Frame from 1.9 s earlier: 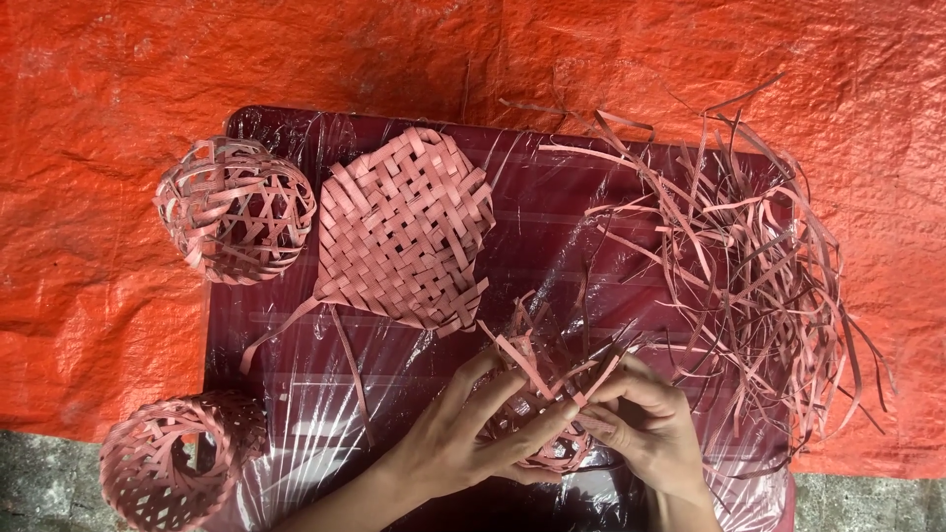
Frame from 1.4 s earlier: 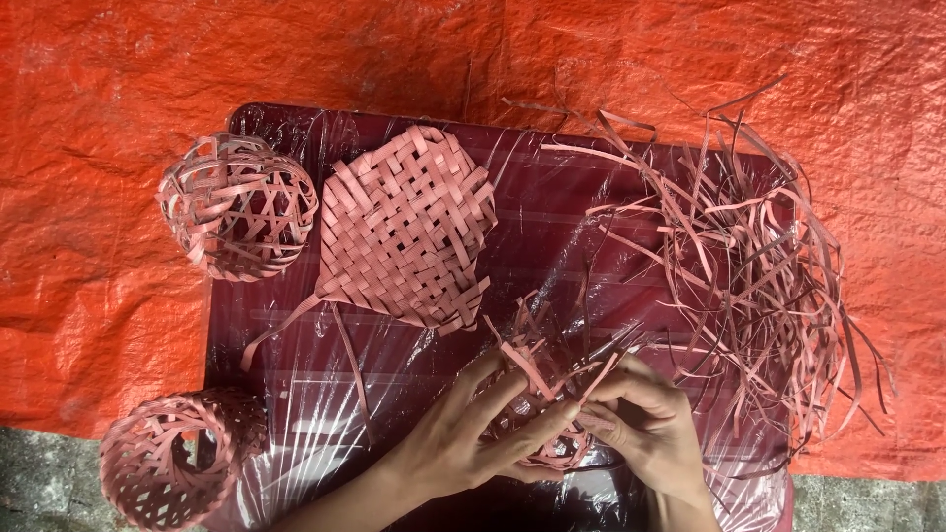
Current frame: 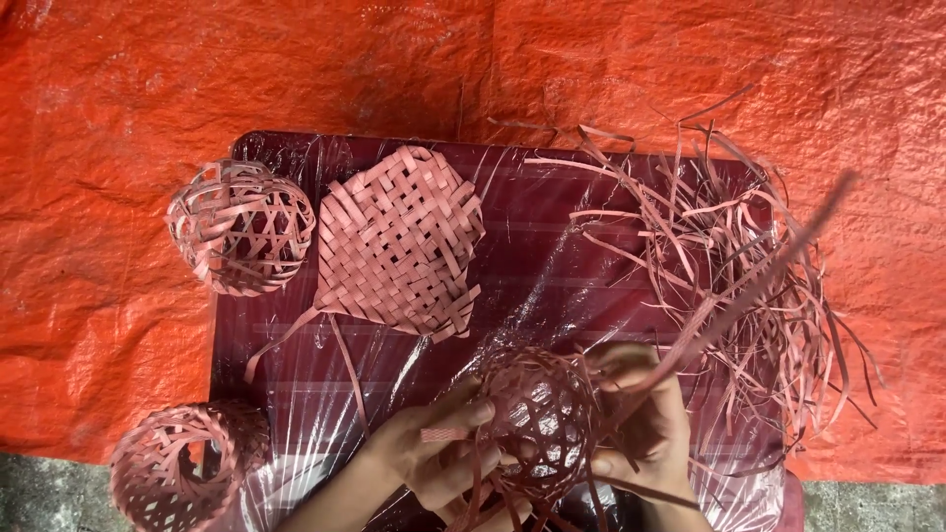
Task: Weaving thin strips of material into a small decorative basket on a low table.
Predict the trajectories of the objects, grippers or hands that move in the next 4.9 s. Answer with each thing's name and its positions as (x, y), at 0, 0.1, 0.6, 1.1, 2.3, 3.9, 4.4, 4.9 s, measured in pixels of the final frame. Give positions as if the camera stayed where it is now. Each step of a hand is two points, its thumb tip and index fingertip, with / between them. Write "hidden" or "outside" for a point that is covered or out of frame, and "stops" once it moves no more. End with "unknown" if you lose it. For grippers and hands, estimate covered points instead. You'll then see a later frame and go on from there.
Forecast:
unfinished pink woven basket with loose strip ends: (535, 421) (543, 430) (555, 436) (536, 395) (548, 385) (545, 439) (537, 458) (539, 451)
left hand: (512, 423)/(477, 428) (529, 444)/(497, 444) (504, 425)/(519, 443) (531, 461)/(517, 385) (539, 439)/(543, 405) (497, 480)/(484, 356) (508, 509)/(516, 389) (511, 510)/(517, 389)
right hand: (593, 457)/(609, 383) (599, 474)/(603, 365) (611, 489)/(585, 376) (617, 390)/(628, 375) (577, 410)/(583, 399) (615, 371)/(595, 360) (617, 503)/(606, 480) (613, 484)/(606, 462)

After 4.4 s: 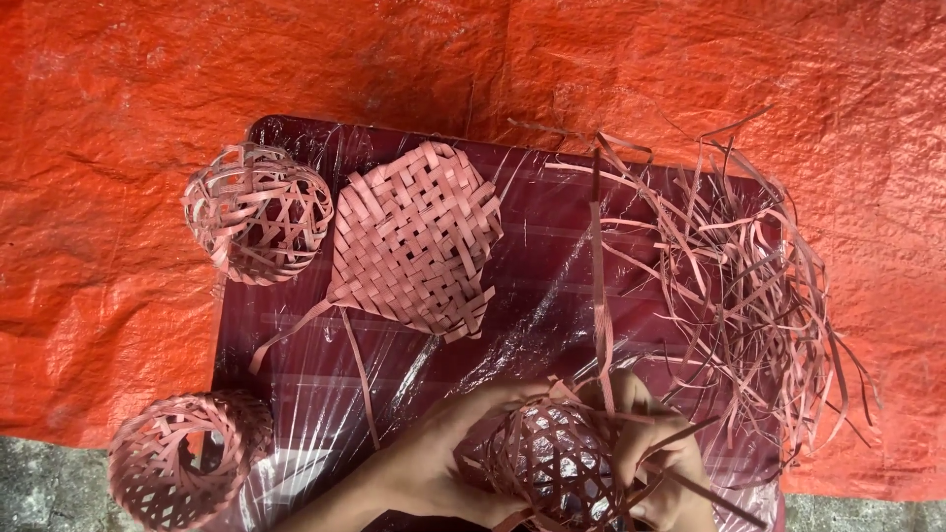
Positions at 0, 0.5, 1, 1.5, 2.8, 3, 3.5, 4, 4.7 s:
unfinished pink woven basket with loose strip ends: (556, 460) (557, 452) (560, 437) (553, 422) (534, 388) (533, 379) (523, 390) (527, 413) (540, 447)
left hand: (525, 509)/(538, 389) (528, 510)/(539, 390) (518, 432)/(529, 382) (505, 412)/(521, 376) (516, 408)/(485, 315) (517, 413)/(479, 317) (513, 457)/(455, 364) (538, 501)/(476, 344) (529, 518)/(516, 385)
right hand: (638, 507)/(621, 484) (631, 489)/(622, 466) (665, 444)/(623, 422) (626, 423)/(612, 391) (574, 410)/(591, 406) (578, 412)/(591, 403) (593, 424)/(609, 423) (615, 417)/(633, 411) (601, 403)/(586, 402)

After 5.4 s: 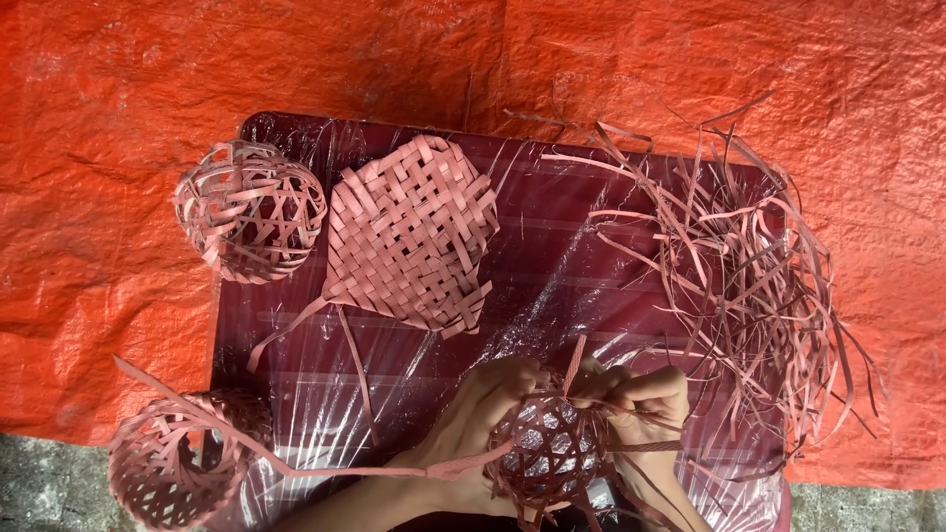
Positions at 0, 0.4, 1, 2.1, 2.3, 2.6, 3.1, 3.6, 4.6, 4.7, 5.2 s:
unfinished pink woven basket with loose strip ends: (545, 449) (545, 446) (542, 443) (549, 456) (549, 457) (548, 458) (547, 460) (548, 462) (533, 420) (540, 417) (557, 415)
left hand: (521, 408)/(531, 397) (526, 398)/(535, 394) (521, 443)/(511, 393) (530, 411)/(544, 392) (530, 409)/(546, 396) (525, 451)/(547, 403) (557, 498)/(549, 406) (558, 501)/(554, 408) (515, 514)/(522, 356) (508, 474)/(517, 348) (492, 419)/(522, 349)
right hand: (616, 410)/(622, 405) (601, 398)/(598, 394) (619, 409)/(612, 384) (604, 409)/(607, 405) (604, 409)/(611, 398) (597, 409)/(602, 399) (595, 407)/(602, 396) (592, 404)/(599, 392) (603, 393)/(603, 377) (604, 385)/(610, 366) (604, 362)/(607, 344)

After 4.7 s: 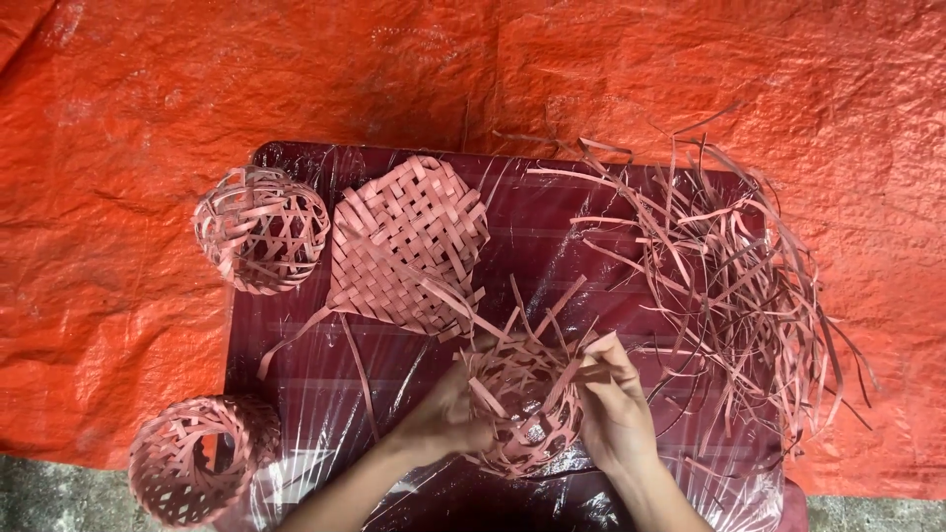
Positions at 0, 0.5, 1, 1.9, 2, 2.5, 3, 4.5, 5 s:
unfinished pink woven basket with loose strip ends: (525, 406) (542, 404) (558, 403) (522, 447) (520, 452) (519, 460) (520, 458) (533, 393) (560, 399)
left hand: (492, 455)/(502, 343) (474, 402)/(506, 344) (503, 406)/(521, 351) (511, 410)/(532, 385) (512, 412)/(538, 393) (533, 430)/(536, 403) (533, 430)/(532, 407) (509, 402)/(500, 329) (495, 383)/(519, 340)
right hand: (585, 376)/(591, 358) (587, 355)/(591, 340) (589, 350)/(576, 348) (574, 399)/(579, 388) (575, 399)/(577, 393) (570, 402)/(575, 399) (562, 401)/(564, 392) (582, 363)/(592, 337) (608, 361)/(598, 364)

